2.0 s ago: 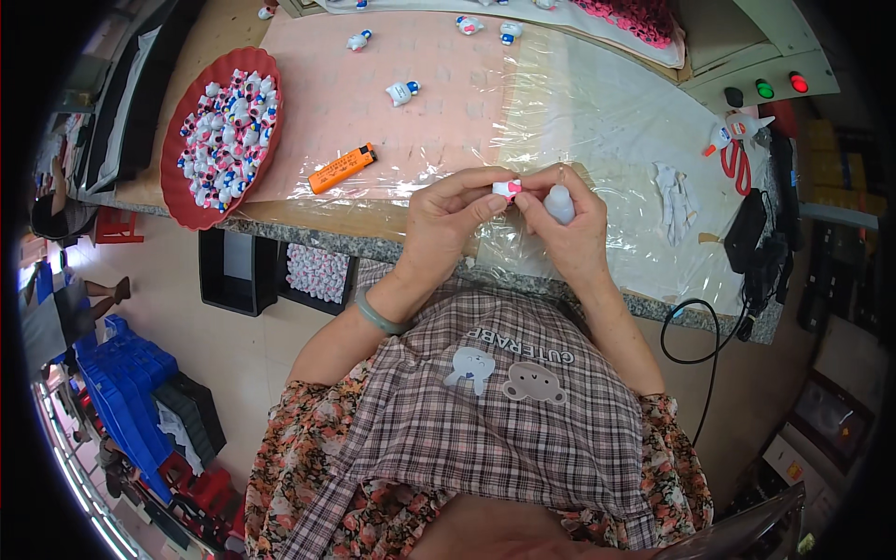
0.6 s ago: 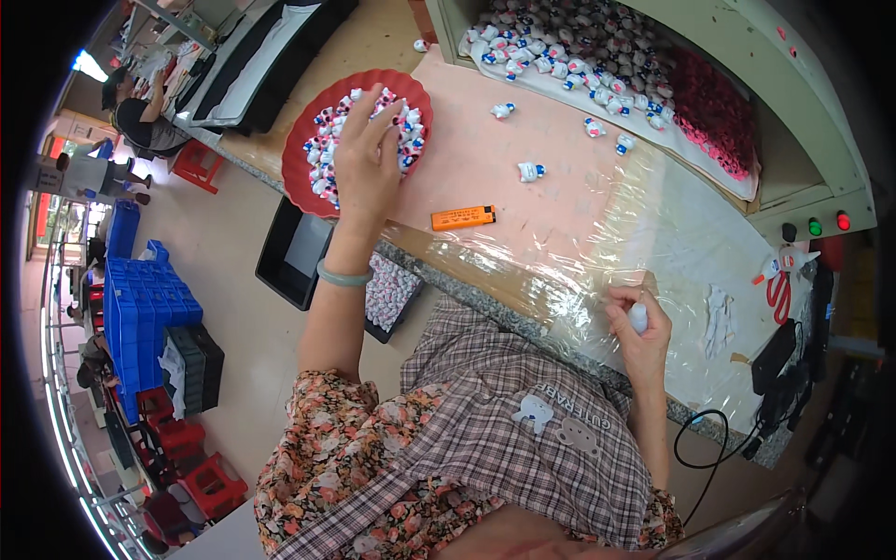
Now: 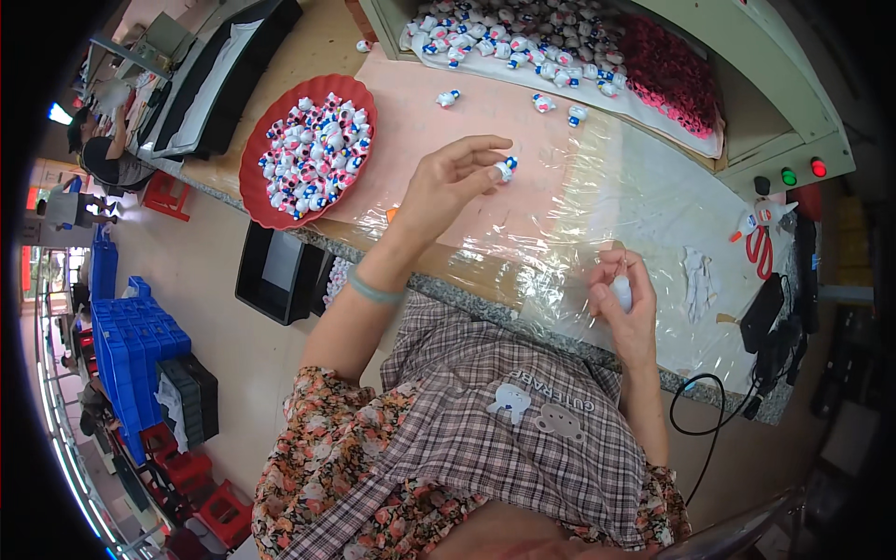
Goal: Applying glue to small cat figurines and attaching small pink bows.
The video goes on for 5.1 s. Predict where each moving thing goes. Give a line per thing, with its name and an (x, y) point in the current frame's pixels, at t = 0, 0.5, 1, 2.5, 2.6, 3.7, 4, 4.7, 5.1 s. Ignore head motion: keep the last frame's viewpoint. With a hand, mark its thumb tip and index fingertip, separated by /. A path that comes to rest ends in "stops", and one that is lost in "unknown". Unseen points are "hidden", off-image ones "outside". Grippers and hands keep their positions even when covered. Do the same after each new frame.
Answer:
translucent glue bottle: (620, 290) (636, 278) (664, 268) (640, 300) (640, 300) (645, 293) (642, 299) (645, 291) (673, 234)
white cat figurine: (503, 169) (548, 240) (561, 265) (560, 269) (560, 270) (561, 267) (558, 267) (559, 264) (551, 257)
left hand: (495, 171)/(507, 148) (541, 247)/(556, 219) (556, 275)/(567, 233) (556, 276)/(570, 249) (555, 276)/(570, 249) (554, 271)/(572, 248) (551, 268)/(569, 244) (552, 267)/(571, 244) (544, 263)/(559, 240)
right hand: (591, 288)/(600, 261) (625, 278)/(631, 252) (648, 266)/(672, 231) (637, 308)/(665, 266) (637, 308)/(665, 267) (635, 300)/(665, 265) (637, 304)/(667, 269) (646, 298)/(666, 258) (661, 235)/(678, 213)

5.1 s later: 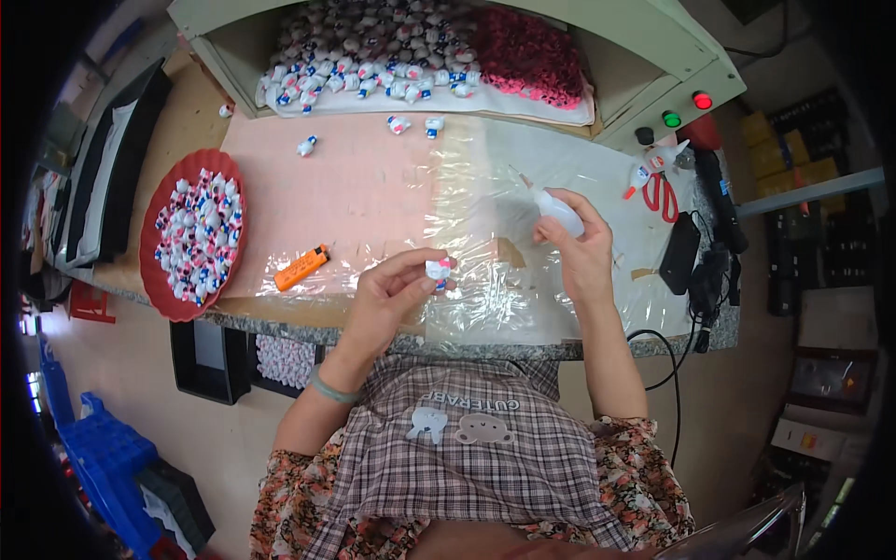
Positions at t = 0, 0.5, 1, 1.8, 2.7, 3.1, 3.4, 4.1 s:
translucent glue bottle: (557, 213) (576, 99) (567, 81) (562, 117) (538, 224) (526, 252) (508, 269) (503, 278)
white cat figurine: (438, 273) (446, 275) (451, 278) (451, 276) (445, 271) (448, 264) (450, 273) (452, 285)
small pink bow: hidden hidden hidden (529, 115) (498, 230) (478, 258) (459, 281) (461, 284)
left hand: (432, 281)/(442, 254) (441, 285)/(454, 260) (444, 288)/(455, 263) (444, 287)/(456, 263) (439, 282)/(449, 254) (443, 276)/(446, 242) (447, 284)/(453, 255) (453, 294)/(459, 271)
right hand: (544, 217)/(558, 191) (575, 104)/(582, 89) (551, 86)/(551, 82) (530, 121)/(535, 114) (501, 236)/(507, 228) (489, 260)/(490, 255) (473, 282)/(476, 276) (465, 289)/(479, 285)

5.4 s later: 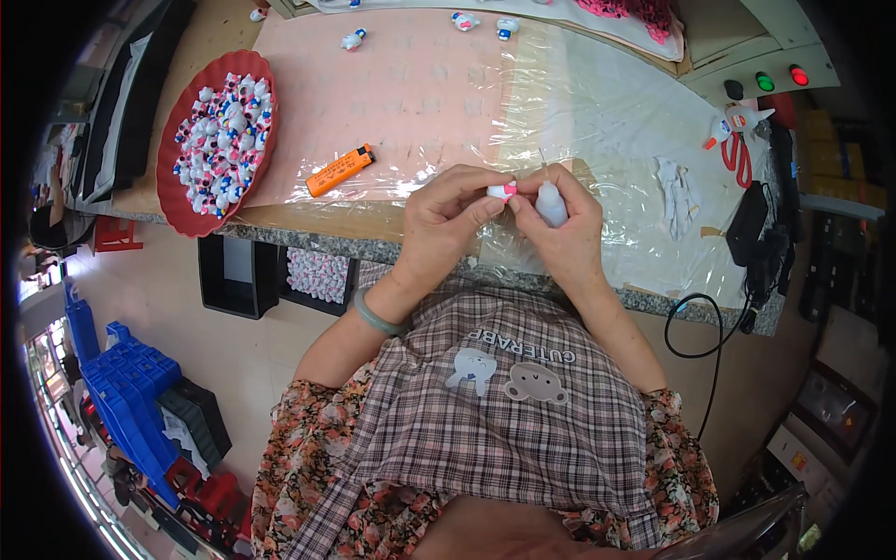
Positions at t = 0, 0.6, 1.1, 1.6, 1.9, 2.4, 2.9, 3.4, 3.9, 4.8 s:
translucent glue bottle: (550, 203) (554, 193) (568, 199) (581, 200) (590, 191) (637, 189) (626, 219) (617, 228) (616, 234) (612, 235)
white cat figurine: (353, 39) (353, 39) (353, 39) (393, 51) (462, 139) (504, 193) (504, 202) stops
left hand: (498, 203)/(505, 177) (491, 197)/(498, 171) (300, 89)/(300, 58) (381, 53)/(385, 43) (451, 140)/(472, 119) (499, 210)/(510, 170) (501, 214)/(517, 176) (505, 218)/(520, 178) (506, 221)/(519, 185) (505, 217)/(514, 179)
right hand: (513, 203)/(524, 193) (511, 193)/(523, 186) (529, 200)/(533, 190) (563, 202)/(572, 175) (576, 192)/(577, 167) (613, 196)/(639, 149) (622, 227)/(648, 163) (609, 240)/(637, 176) (598, 245)/(638, 188) (584, 251)/(635, 195)

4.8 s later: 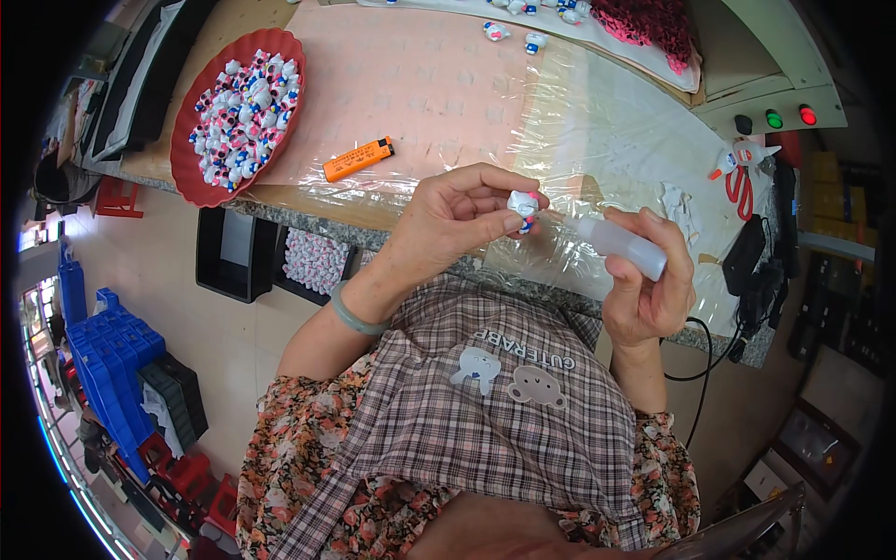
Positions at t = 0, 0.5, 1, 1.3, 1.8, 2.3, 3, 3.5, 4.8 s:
translucent glue bottle: (622, 245) (617, 247) (615, 248) (627, 245) (620, 242) (619, 247) (647, 221) (648, 97) (649, 85)
white cat figurine: (524, 209) (522, 207) (520, 205) (523, 204) (524, 208) (518, 204) (515, 190) (510, 192) (516, 197)
right hand: (594, 258)/(647, 210) (589, 257)/(642, 213) (586, 257)/(638, 213) (608, 253)/(648, 211) (612, 244)/(647, 203) (597, 252)/(642, 212) (638, 224)/(665, 192) (624, 96)/(634, 91) (617, 83)/(612, 77)

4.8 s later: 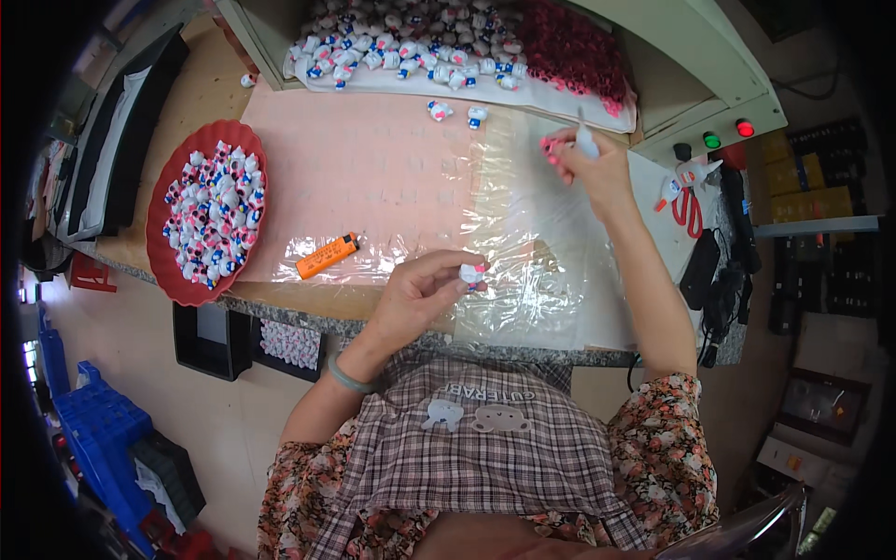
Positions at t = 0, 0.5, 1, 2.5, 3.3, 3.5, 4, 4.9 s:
translucent glue bottle: (585, 141) (583, 210) (547, 227) (541, 281) (531, 287) (529, 293) (519, 297) (514, 292)
bunch of pink bows: (550, 148) (520, 213) stops
left hand: (465, 287)/(479, 263) (464, 286)/(479, 260) (467, 283)/(481, 257) (475, 291)/(483, 261) (482, 301)/(488, 277) (483, 301)/(487, 278) (475, 295)/(477, 268) (470, 295)/(474, 272)
right hand: (555, 145)/(550, 139) (556, 211)/(557, 205) (530, 229)/(533, 212) (507, 290)/(508, 283) (496, 291)/(510, 281) (493, 294)/(512, 279) (488, 291)/(496, 277) (487, 289)/(493, 279)

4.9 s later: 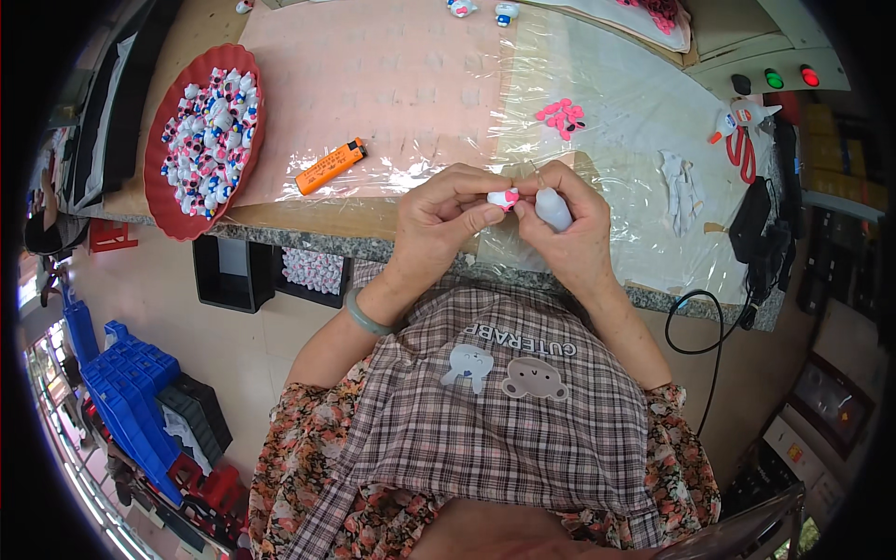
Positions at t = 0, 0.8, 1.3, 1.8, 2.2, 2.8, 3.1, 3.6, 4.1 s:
translucent glue bottle: (552, 207) (557, 193) (573, 201) (579, 210) (581, 207) (609, 197) (643, 192) (649, 209) (637, 222)
white cat figurine: (461, 7) (461, 7) (461, 7) (461, 8) (452, 13) (507, 139) (516, 184) stops
left hand: (497, 208)/(503, 179) (501, 202)/(510, 178) (205, 126)/(193, 100) (460, 17)/(456, 1) (451, 17)/(457, 2) (492, 142)/(502, 109) (503, 192)/(520, 149) (508, 197)/(527, 156) (511, 200)/(530, 163)
right hand: (518, 202)/(527, 190) (513, 200)/(528, 185) (537, 207)/(542, 189) (539, 212)/(545, 194) (541, 212)/(547, 194) (599, 200)/(601, 172) (623, 197)/(643, 154) (655, 219)/(669, 151) (635, 238)/(662, 166)

